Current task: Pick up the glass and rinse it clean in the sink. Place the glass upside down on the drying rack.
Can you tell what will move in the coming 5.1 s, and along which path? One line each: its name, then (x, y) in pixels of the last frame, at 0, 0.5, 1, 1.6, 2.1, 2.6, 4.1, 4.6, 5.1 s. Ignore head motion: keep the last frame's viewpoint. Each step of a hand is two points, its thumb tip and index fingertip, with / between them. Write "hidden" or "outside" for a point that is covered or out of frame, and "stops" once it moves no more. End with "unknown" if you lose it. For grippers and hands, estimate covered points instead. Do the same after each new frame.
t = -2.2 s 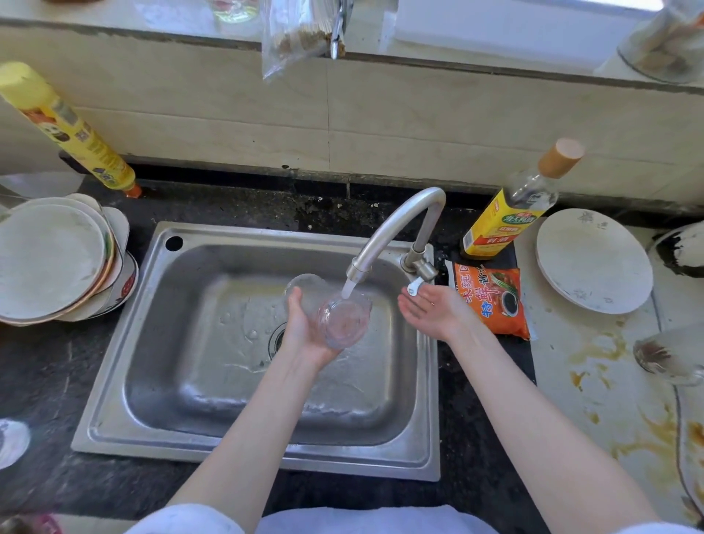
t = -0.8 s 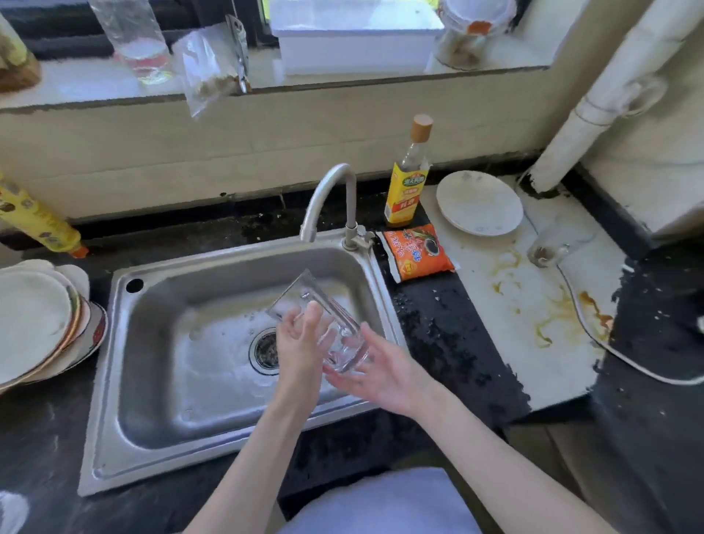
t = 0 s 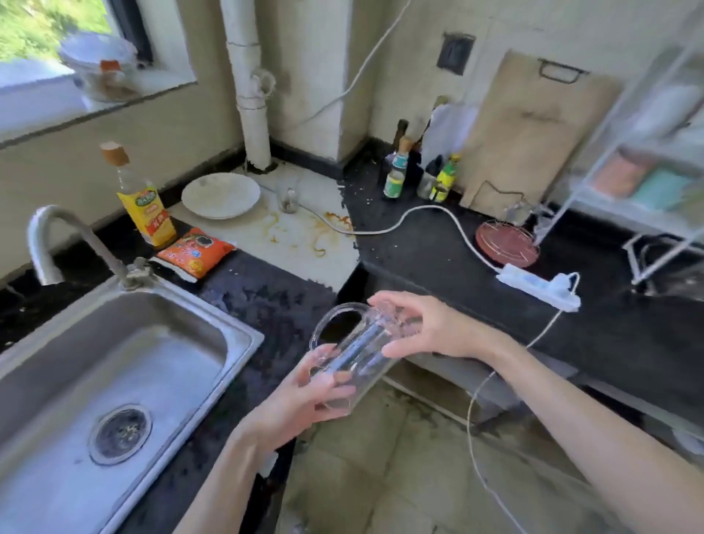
clear glass mug with large handle: (359, 357) outside outside outside outside outside hidden hidden hidden
left hand: (342, 386)/(342, 354) outside outside outside outside outside/(703, 272) (592, 399)/(520, 371) (424, 295)/(381, 287) (335, 238)/(301, 237)
right hand: (377, 350)/(363, 298) outside outside outside outside outside (605, 341)/(564, 305) (433, 254)/(411, 231) (347, 205)/(337, 185)

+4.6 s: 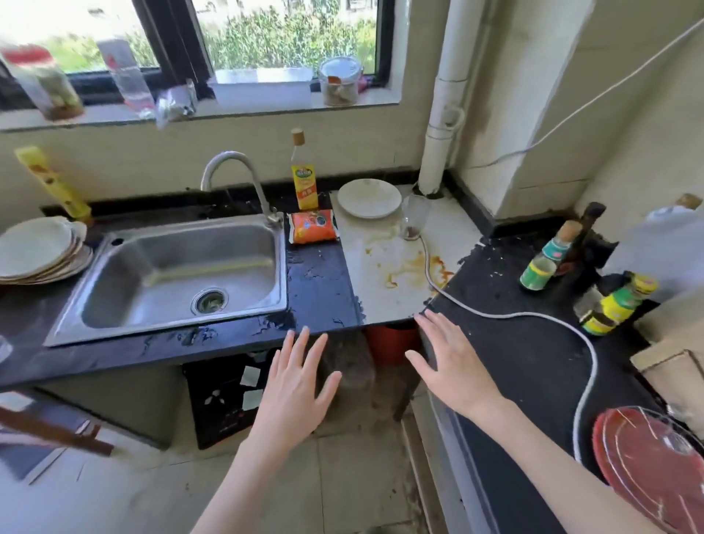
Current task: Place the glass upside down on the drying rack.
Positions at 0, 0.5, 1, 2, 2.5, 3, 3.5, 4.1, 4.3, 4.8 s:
ribbed glass mug: (412, 217) (412, 217) (410, 214) (276, 238) (227, 251) (212, 242) (214, 250) (213, 248) (216, 253) (235, 278)
left hand: (340, 366)/(322, 326) (362, 268)/(352, 253) (372, 222)/(365, 206) (265, 245)/(269, 251) (207, 247)/(213, 253) (194, 238)/(201, 244) (198, 248)/(197, 249) (193, 246)/(188, 247) (193, 243)/(189, 244) (203, 258)/(207, 269)
right hand: (407, 346)/(414, 308) (416, 253)/(429, 231) (394, 206)/(419, 187) (257, 228)/(278, 212) (223, 225)/(242, 220) (259, 206)/(263, 206) (266, 257)/(267, 251) (240, 243)/(243, 239) (210, 250)/(217, 246) (215, 250)/(234, 273)

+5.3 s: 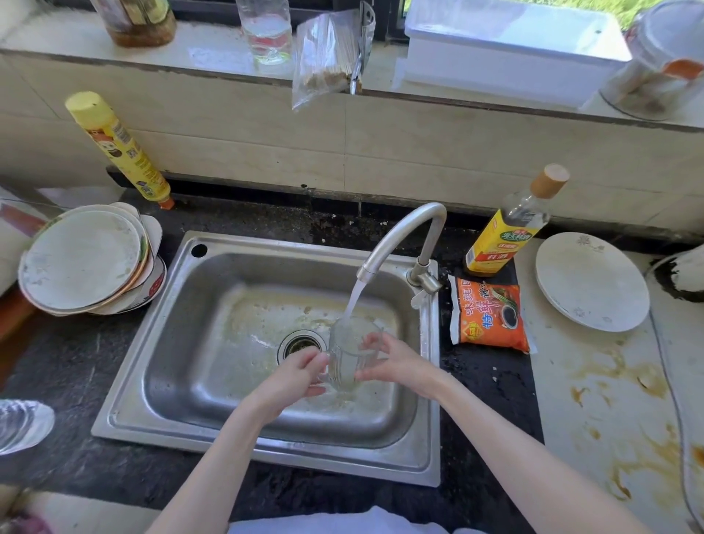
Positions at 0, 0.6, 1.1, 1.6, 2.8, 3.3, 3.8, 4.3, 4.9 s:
ribbed glass mug: (352, 353) (350, 321) (346, 333) (341, 333) (345, 326) (340, 324) (355, 319) (343, 326) (360, 312)
left hand: (326, 354)/(331, 370) (324, 340)/(330, 350) (321, 351)/(332, 351) (313, 339)/(323, 350) (309, 295)/(327, 300) (323, 291)/(309, 282) (358, 295)/(324, 269) (306, 285)/(341, 296) (381, 303)/(329, 268)
right hand: (352, 377)/(358, 345) (349, 354)/(358, 302) (345, 365)/(352, 314) (342, 363)/(346, 320) (358, 294)/(327, 314) (346, 298)/(345, 293) (364, 292)/(351, 289) (358, 303)/(362, 287) (396, 277)/(372, 291)

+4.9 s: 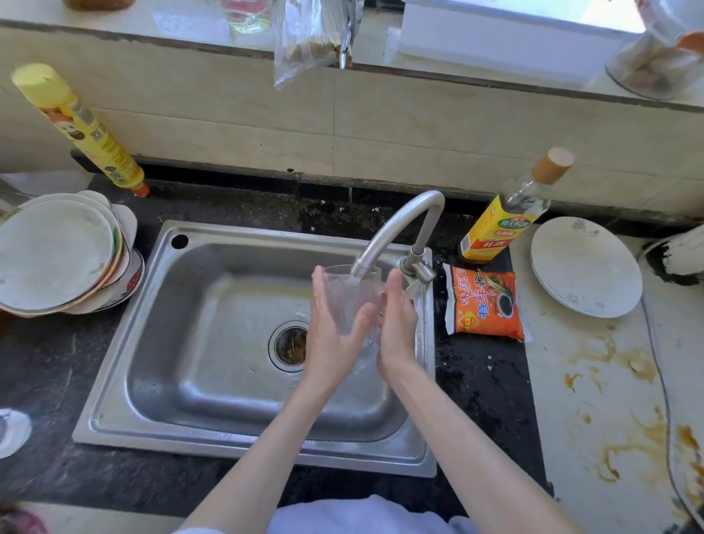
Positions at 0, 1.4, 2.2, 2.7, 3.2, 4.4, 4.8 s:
ribbed glass mug: (354, 308) (358, 315) (343, 332) (350, 329) (347, 332) (358, 326) (341, 321)
left hand: (376, 300)/(320, 262) (391, 341)/(336, 273) (362, 357)/(366, 320) (391, 355)/(390, 334) (372, 357)/(370, 336) (367, 363)/(346, 299) (356, 355)/(335, 300)
right hand: (391, 271)/(366, 284) (365, 306)/(344, 316) (359, 309)/(352, 315) (368, 308)/(364, 314) (356, 318)/(356, 325) (350, 309)/(336, 327) (356, 316)/(343, 320)

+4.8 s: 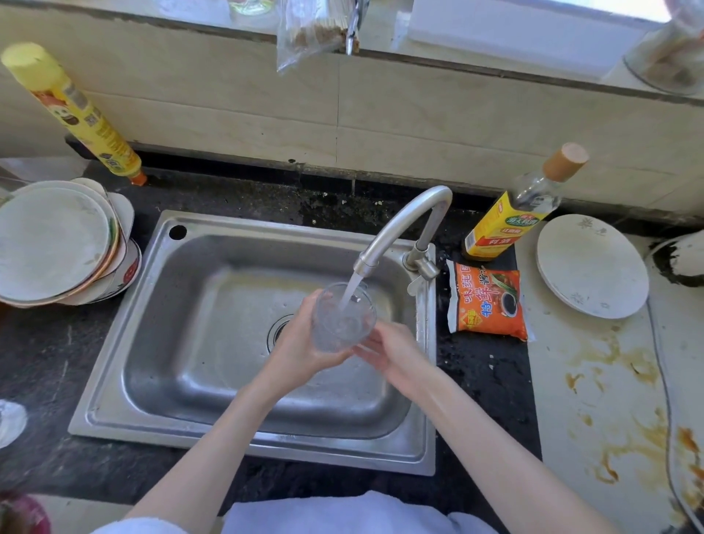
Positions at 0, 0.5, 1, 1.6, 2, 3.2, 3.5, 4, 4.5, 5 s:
ribbed glass mug: (342, 318) (352, 335) (348, 333) (344, 320) (337, 319) (350, 306) (364, 312) (369, 323) (374, 330) (390, 338)
faucet lever handle: (416, 285) (416, 285) (416, 285) (416, 285) (418, 282) (428, 269) stops
left hand: (357, 353)/(336, 296) (349, 367)/(356, 308) (346, 364)/(354, 304) (344, 348)/(342, 287) (342, 352)/(326, 295) (375, 342)/(347, 288) (392, 354)/(363, 297) (388, 365)/(354, 303) (382, 380)/(343, 322) (383, 387)/(372, 339)
right hand: (358, 314)/(345, 317) (321, 390)/(325, 345) (341, 392)/(337, 345) (345, 363)/(338, 344) (418, 286)/(408, 286) (404, 305)/(388, 319) (383, 326)/(355, 339) (392, 317)/(372, 315) (398, 311)/(397, 301) (401, 338)/(382, 317)

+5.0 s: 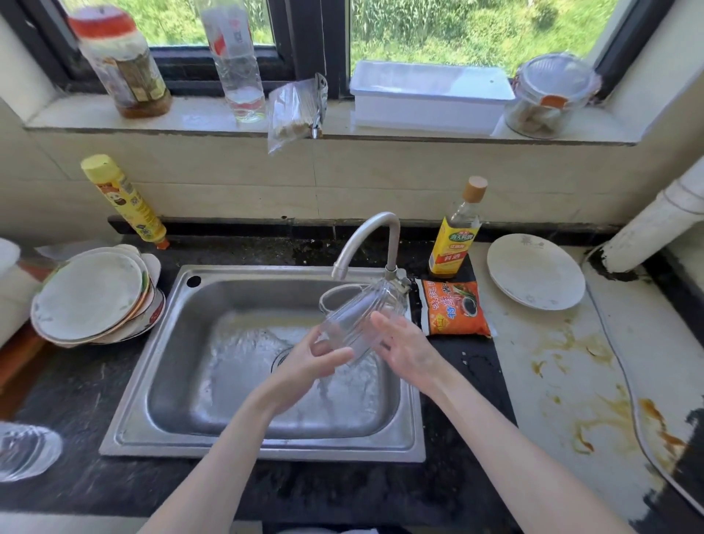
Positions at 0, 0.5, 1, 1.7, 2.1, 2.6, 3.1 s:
ribbed glass mug: (361, 320) (356, 373) outside hidden hidden hidden hidden
left hand: (357, 354)/(349, 326) (297, 399)/(301, 359) (338, 530)/(357, 479) unknown
right hand: (366, 315)/(356, 311) (333, 380)/(365, 341) outside unknown

